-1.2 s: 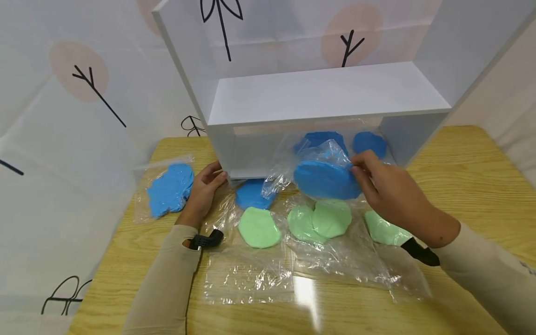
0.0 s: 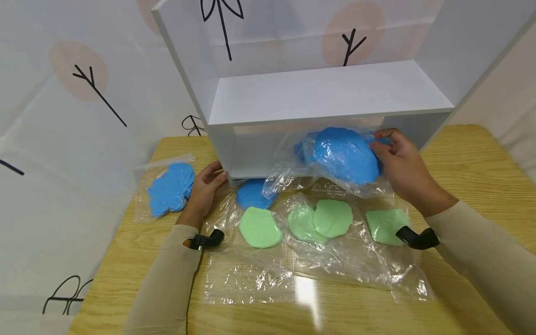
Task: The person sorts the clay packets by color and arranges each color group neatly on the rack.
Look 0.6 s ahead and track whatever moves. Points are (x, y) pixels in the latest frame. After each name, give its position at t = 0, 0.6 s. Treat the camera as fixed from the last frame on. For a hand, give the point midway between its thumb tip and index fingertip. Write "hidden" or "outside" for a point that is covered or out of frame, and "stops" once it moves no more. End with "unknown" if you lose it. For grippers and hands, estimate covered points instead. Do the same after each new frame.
round blue clay packet: (345, 155) (330, 147)
right hand: (379, 141) (363, 131)

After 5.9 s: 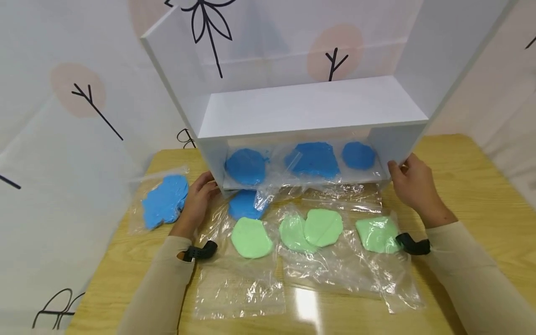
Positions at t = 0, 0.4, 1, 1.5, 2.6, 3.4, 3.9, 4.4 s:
large irregular blue clay packet: (165, 201) (165, 201) (165, 201) (169, 197) (174, 199) (177, 199) (177, 185) (174, 179)
left hand: (225, 176) (216, 172) (188, 171) (181, 182) (190, 191) (192, 194) (180, 184) (170, 170)

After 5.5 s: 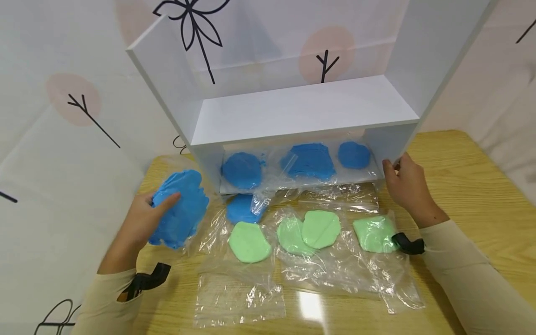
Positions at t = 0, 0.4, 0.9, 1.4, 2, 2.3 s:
large irregular blue clay packet: (179, 209) (200, 217) (229, 210) (253, 199) (255, 182) (251, 179)
left hand: (183, 193) (203, 202) (232, 195) (255, 181) (261, 162) (252, 145)

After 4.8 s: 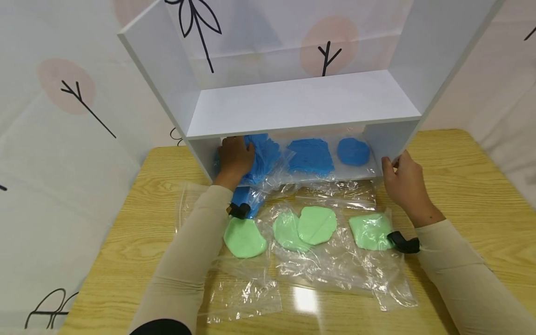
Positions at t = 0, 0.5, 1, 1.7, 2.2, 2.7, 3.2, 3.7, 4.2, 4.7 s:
left hand: (254, 136) (253, 134) (257, 151) (250, 179) (253, 195) (256, 202) (258, 203) (259, 208) stops

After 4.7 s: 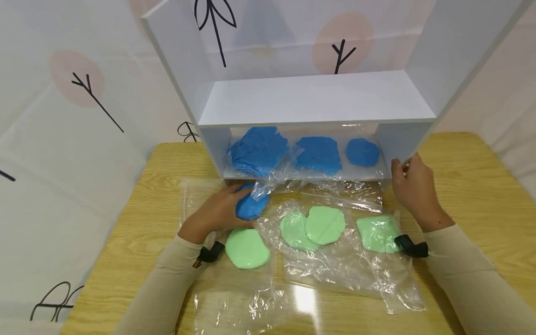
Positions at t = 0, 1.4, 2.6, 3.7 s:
small oval blue clay packet: (250, 202) (231, 195) (253, 190) (311, 167)
left hand: (262, 205) (239, 198) (260, 201) (318, 173)

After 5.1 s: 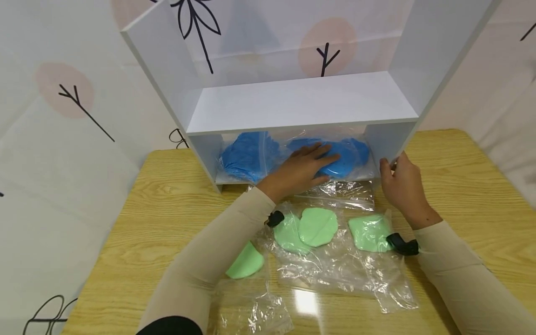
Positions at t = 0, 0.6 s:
left hand: (344, 168) (305, 171)

